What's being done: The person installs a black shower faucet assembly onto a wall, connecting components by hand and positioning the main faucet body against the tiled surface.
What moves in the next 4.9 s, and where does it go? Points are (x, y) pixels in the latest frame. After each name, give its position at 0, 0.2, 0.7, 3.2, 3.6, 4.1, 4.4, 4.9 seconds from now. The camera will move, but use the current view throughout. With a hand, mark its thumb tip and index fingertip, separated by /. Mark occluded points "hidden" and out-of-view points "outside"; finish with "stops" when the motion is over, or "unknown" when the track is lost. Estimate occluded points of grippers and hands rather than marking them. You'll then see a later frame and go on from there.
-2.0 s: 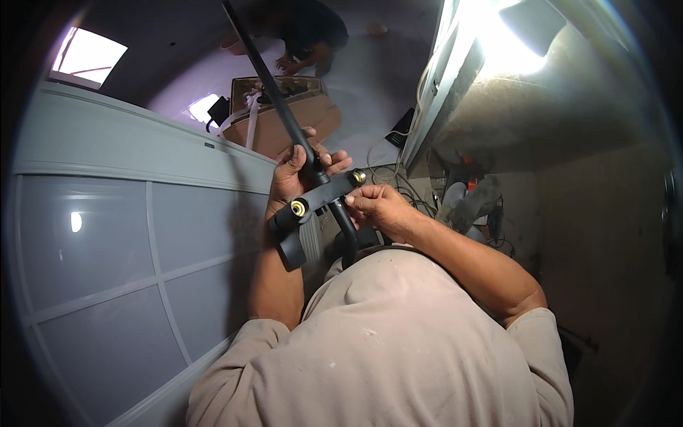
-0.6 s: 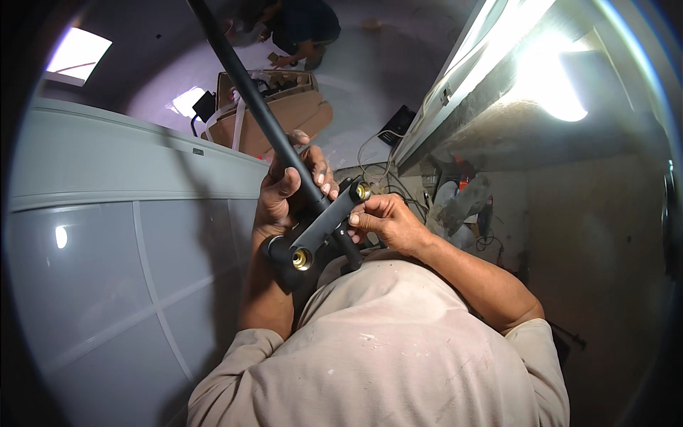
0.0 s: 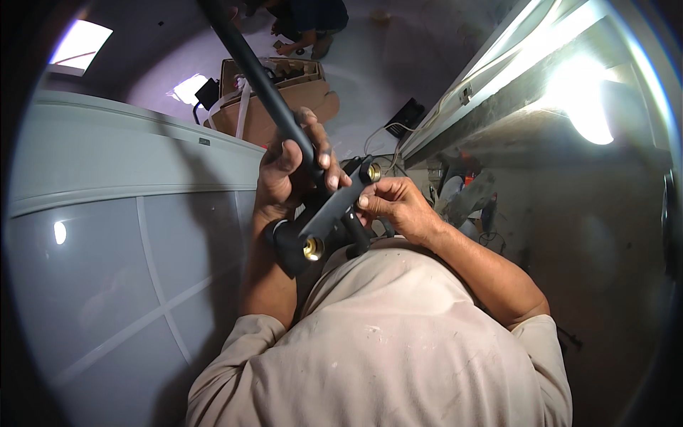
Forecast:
black shower faucet with riser pipe: (329, 208) (327, 185) (320, 168) (313, 128) (306, 130) (311, 137) (312, 140) (315, 144)
left hand: (287, 144)/(314, 118) (287, 124)/(311, 111) (298, 122)/(313, 121) (311, 106)/(318, 115) (304, 110)/(310, 116) (304, 115)/(309, 122) (308, 120)/(309, 123) (310, 124)/(311, 125)
right hand: (360, 199)/(358, 207) (353, 183)/(351, 194) (345, 188)/(338, 185) (379, 113)/(374, 101) (312, 54)/(312, 42) (289, 15)/(286, 10) (289, 10)/(285, 10) (287, 7)/(287, 8)

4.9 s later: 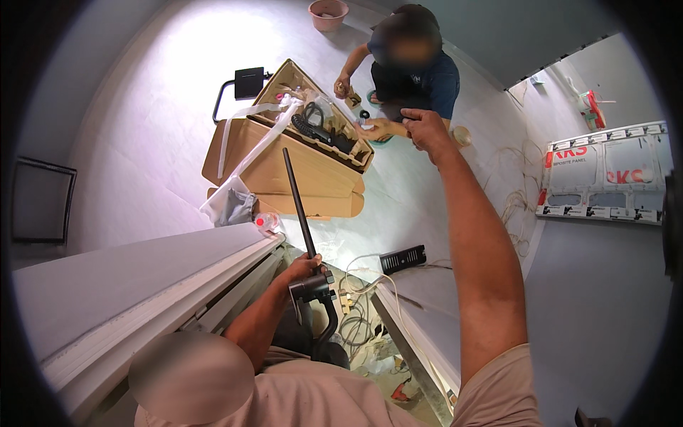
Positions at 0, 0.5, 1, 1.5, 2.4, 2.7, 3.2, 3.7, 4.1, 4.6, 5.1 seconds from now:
black shower faucet with riser pipe: (312, 282) (313, 280) (313, 279) (313, 277) (313, 277) (318, 286) (328, 324) (332, 351) (338, 328) (329, 333) (323, 353)
brass threaded connector: hidden hidden hidden (392, 138) (409, 171) (405, 229) (379, 379) outside outside outside outside
left hand: (319, 257)/(319, 256) (320, 252)/(320, 254) (322, 251)/(320, 251) (322, 249)/(319, 250) (323, 249)/(321, 252) (329, 258)/(327, 259) (341, 297)/(339, 304) (344, 333)/(340, 341) (352, 310)/(352, 312) (341, 312)/(341, 321) (337, 337)/(335, 343)
right hand: (404, 122)/(402, 116) (388, 135)/(388, 134) (395, 143)/(398, 140) (386, 141)/(395, 137) (418, 162)/(415, 161) (413, 225)/(414, 216) (380, 379)/(387, 368) outside/(378, 421) outside/(390, 423) outside outside

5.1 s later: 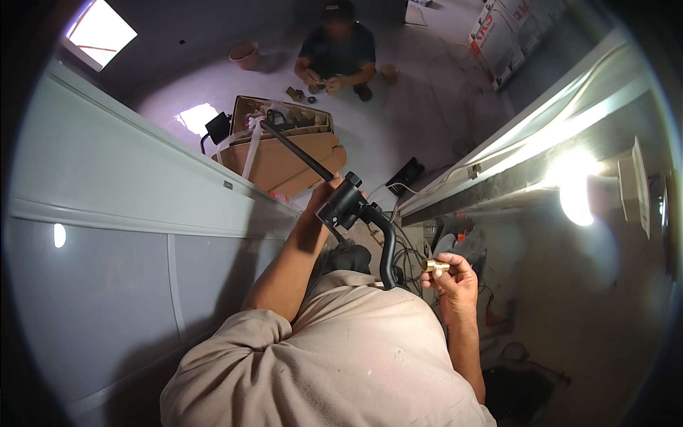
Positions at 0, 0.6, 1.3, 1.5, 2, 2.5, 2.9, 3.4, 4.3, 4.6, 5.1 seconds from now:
black shower faucet with riser pipe: (341, 200) (341, 198) (360, 191) (357, 194) (367, 204) (374, 213) (378, 215) (376, 203) (461, 266) (495, 293) (501, 309)
brass threaded connector: (437, 266) (426, 270) (424, 264) (424, 264) (408, 241) (403, 234) (418, 249) (447, 270) (429, 335) hidden hidden
left hand: (340, 174)/(343, 181) (335, 164)/(347, 176) (353, 140)/(363, 145) (356, 139)/(366, 144) (364, 144)/(373, 149) (374, 144)/(384, 148) (372, 150)/(383, 150) (356, 146)/(370, 136) (483, 216)/(484, 174) (537, 263)/(524, 245) (525, 314)/(534, 302)
right hand: (435, 269)/(441, 258) (431, 273)/(433, 263) (431, 272)/(435, 256) (433, 273)/(436, 256) (416, 250)/(418, 233) (412, 243)/(417, 217) (420, 246)/(415, 227) (447, 269)/(444, 259) (428, 333)/(429, 332) (401, 343)/(401, 343) (386, 369)/(384, 371)

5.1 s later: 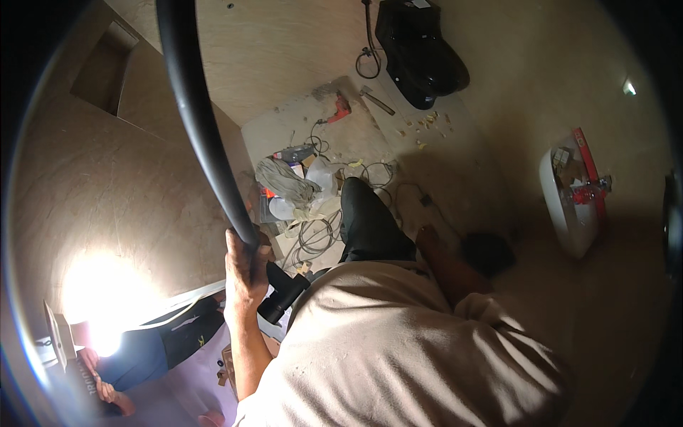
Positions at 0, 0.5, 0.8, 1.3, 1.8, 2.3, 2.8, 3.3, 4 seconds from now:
black shower faucet with riser pipe: (272, 278) (255, 135) (259, 60) (248, 18) (208, 15) stops
left hand: (267, 242)/(254, 229) (240, 116)/(231, 116) (234, 47)/(228, 53) (233, 9)/(227, 15) (206, 8)/(204, 12) (207, 7)/(204, 11) (207, 9)/(204, 11) stops
right hand: (416, 231)/(420, 230) (407, 178)/(410, 176) (365, 85)/(366, 87) (280, 27)/(279, 30) (241, 16)/(239, 10) (246, 20)/(243, 9) (246, 16)/(246, 12) (248, 22)/(247, 17) (242, 11)/(245, 14)

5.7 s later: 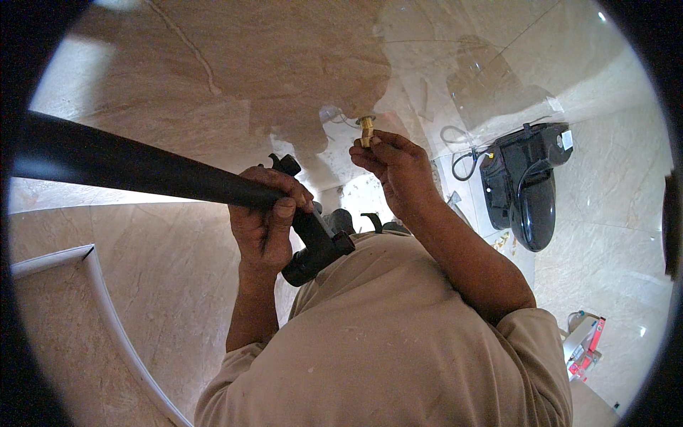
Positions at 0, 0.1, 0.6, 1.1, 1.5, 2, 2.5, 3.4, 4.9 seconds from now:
left hand: (291, 196)/(282, 187) (292, 196)/(283, 183) (294, 197)/(286, 181) (295, 198)/(286, 182) (291, 198)/(277, 177) (291, 193)/(281, 177) (291, 196)/(281, 182) (295, 197)/(286, 183) (292, 183)/(275, 174)
right hand: (374, 138)/(368, 135) (375, 137)/(368, 133) (381, 127)/(370, 129) (376, 126)/(365, 127) (367, 126)/(361, 131) (364, 135)/(357, 133) (366, 129)/(365, 133) (371, 128)/(367, 131) (377, 187)/(369, 197)

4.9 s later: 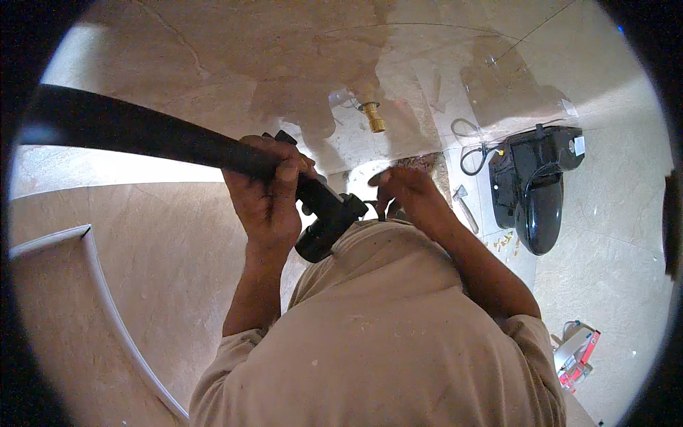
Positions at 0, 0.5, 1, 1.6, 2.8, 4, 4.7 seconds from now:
black shower faucet with riser pipe: (315, 195) (343, 164) (346, 161) (349, 155) (347, 145) (346, 146) (348, 152)
left hand: (293, 159)/(277, 149) (319, 135)/(289, 129) (333, 140)/(322, 134) (337, 139)/(325, 131) (336, 122)/(317, 110) (336, 132)/(316, 122) (336, 140)/(318, 129)
right hand: (382, 172)/(374, 182) (378, 170)/(364, 177) (386, 146)/(375, 161) (385, 145)/(371, 157) (386, 114)/(374, 129) (382, 115)/(366, 131) (389, 116)/(370, 132)

